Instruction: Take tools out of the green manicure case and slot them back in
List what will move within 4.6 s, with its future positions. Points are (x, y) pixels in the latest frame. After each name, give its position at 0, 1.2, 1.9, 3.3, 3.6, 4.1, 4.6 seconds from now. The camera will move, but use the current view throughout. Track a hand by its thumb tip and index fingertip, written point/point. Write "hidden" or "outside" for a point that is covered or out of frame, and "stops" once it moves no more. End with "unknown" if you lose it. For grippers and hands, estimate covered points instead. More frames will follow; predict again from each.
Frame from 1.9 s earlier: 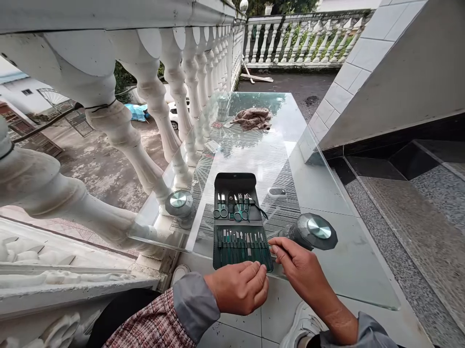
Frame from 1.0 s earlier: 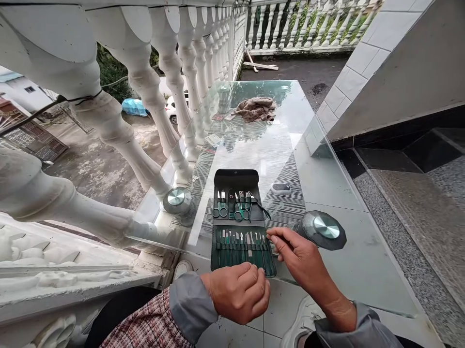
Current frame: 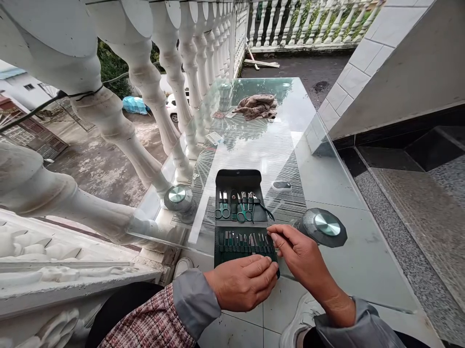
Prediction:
pair of slim green manicure tools: hidden (256, 242) (254, 240) (284, 238) stops
pair of slim green manicure tools: (261, 244) (261, 244) (261, 244) (261, 244) (261, 244) (261, 239) (267, 217)
right hand: (274, 234)/(268, 232) (258, 233)/(255, 237) (252, 232)/(257, 240) (284, 216)/(286, 220) (267, 226)/(265, 233) (260, 233)/(264, 239) (272, 200)/(277, 209)

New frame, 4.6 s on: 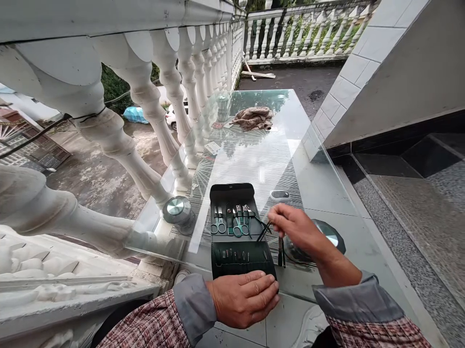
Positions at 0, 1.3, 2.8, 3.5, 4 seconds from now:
bunch of slim green manicure tools: (242, 257) (242, 257) (238, 254) (255, 229) (294, 253)
right hand: (268, 214)/(274, 222) (259, 241)/(265, 249) (240, 248)/(244, 254) (258, 213)/(262, 220) (290, 235)/(297, 242)

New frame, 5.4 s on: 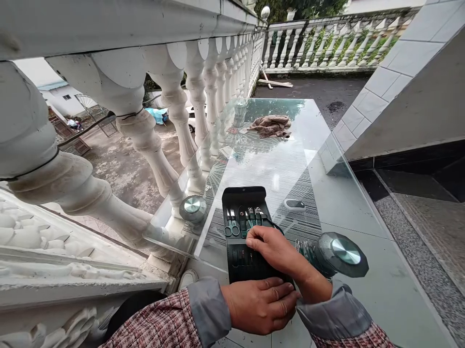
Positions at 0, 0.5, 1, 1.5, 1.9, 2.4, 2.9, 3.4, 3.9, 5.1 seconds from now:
slim green manicure pick: (248, 250) (306, 245) hidden hidden hidden hidden hidden hidden hidden hidden
slim green manicure pick: hidden hidden hidden hidden (244, 258) (244, 258) (239, 255) (237, 245) (291, 247) hidden
green tweezers: (236, 258) (236, 258) (236, 258) (236, 258) (236, 258) (236, 258) (236, 258) (236, 258) (236, 258) (255, 228)
left hand: (283, 323)/(293, 312) (286, 320)/(294, 307) (286, 321)/(293, 306) (284, 319)/(295, 309) (288, 320)/(296, 304) (287, 320)/(297, 304) (283, 321)/(285, 316) (284, 321)/(288, 313) (287, 320)/(299, 301) (284, 320)/(293, 308)
right hand: (248, 240)/(253, 247) (300, 222)/(306, 232) (295, 232)/(294, 235) (248, 247)/(252, 255) (301, 223)/(310, 234) (271, 240)/(265, 242) (236, 252)/(236, 257) (240, 228)/(241, 233) (290, 231)/(290, 233) (261, 212)/(264, 212)

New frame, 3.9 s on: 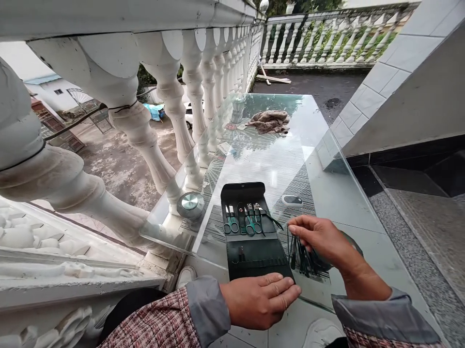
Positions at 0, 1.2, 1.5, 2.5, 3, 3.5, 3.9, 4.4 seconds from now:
green cuticle nipper: (271, 218) (271, 218) (271, 218) (271, 218) (267, 217) (290, 208) (309, 201) (312, 195)
green tweezers: (238, 255) (254, 224) (301, 236) hidden hidden hidden hidden hidden
left hand: (285, 314)/(296, 295) (282, 314)/(291, 302) (285, 312)/(295, 295) (284, 314)/(287, 300) (275, 265)/(277, 252) (274, 276)/(277, 244) (275, 270)/(278, 250) (279, 278)/(279, 261)
right hand: (289, 227)/(288, 228) (260, 208)/(262, 208) (302, 214)/(307, 213) (286, 225)/(285, 228) (279, 220)/(276, 224) (296, 227)/(294, 235) (317, 205)/(315, 216) (262, 209)/(259, 209)

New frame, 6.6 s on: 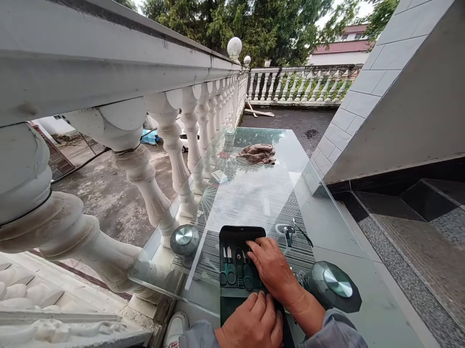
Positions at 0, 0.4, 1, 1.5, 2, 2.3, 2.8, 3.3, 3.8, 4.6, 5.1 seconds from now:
green nail clipper: (250, 254) (285, 236) (290, 238) stops
small green scissors: (249, 278) (249, 278) (249, 278) (252, 284) (271, 287) (292, 253) (282, 242) (281, 242) (285, 236) (285, 240) (285, 240)
left hand: (285, 338)/(282, 312) (285, 341)/(281, 314) (285, 342)/(282, 314) (283, 342)/(286, 320) (283, 343)/(284, 322) (282, 343)/(284, 322) (282, 344)/(284, 323) (282, 343)/(285, 322) (282, 343)/(283, 323) (282, 346)/(284, 331) (283, 346)/(285, 329)
right hand: (251, 251)/(245, 244) (284, 235)/(279, 226) (266, 262)/(267, 267) (269, 282)/(266, 292) (278, 275)/(280, 287) (306, 246)/(301, 246) (293, 249)/(290, 251) (292, 248)/(281, 245) (292, 251)/(278, 246) (247, 281)/(240, 288) (246, 270)/(238, 260)

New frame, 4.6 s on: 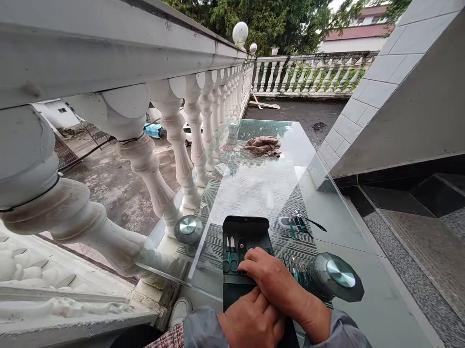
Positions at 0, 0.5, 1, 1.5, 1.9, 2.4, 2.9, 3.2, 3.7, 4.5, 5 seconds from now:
small green scissors: (230, 262) (230, 262) (230, 262) (230, 262) (230, 262) (230, 262) (229, 265) (229, 270) (285, 225) (281, 230) (281, 230)
large dark nail clipper: (242, 251) (240, 242) (239, 240) (241, 234) (288, 228) hidden hidden hidden hidden hidden hidden
left hand: (282, 328)/(285, 315) (283, 329)/(286, 314) (284, 330)/(286, 313) (285, 329)/(285, 316) (280, 328)/(284, 309) (282, 329)/(285, 309) (282, 333)/(285, 319) (282, 338)/(286, 325) (280, 331)/(284, 309) (281, 332)/(286, 314) (284, 340)/(286, 322)
right hand: (249, 268)/(242, 275) (249, 258)/(241, 249) (242, 242)/(235, 241) (237, 247)/(236, 242) (286, 227)/(282, 223) (272, 234)/(268, 231) (241, 273)/(238, 277) (242, 276)/(239, 284) (287, 237)/(286, 242) (240, 256)/(242, 256) (235, 245)/(238, 243)

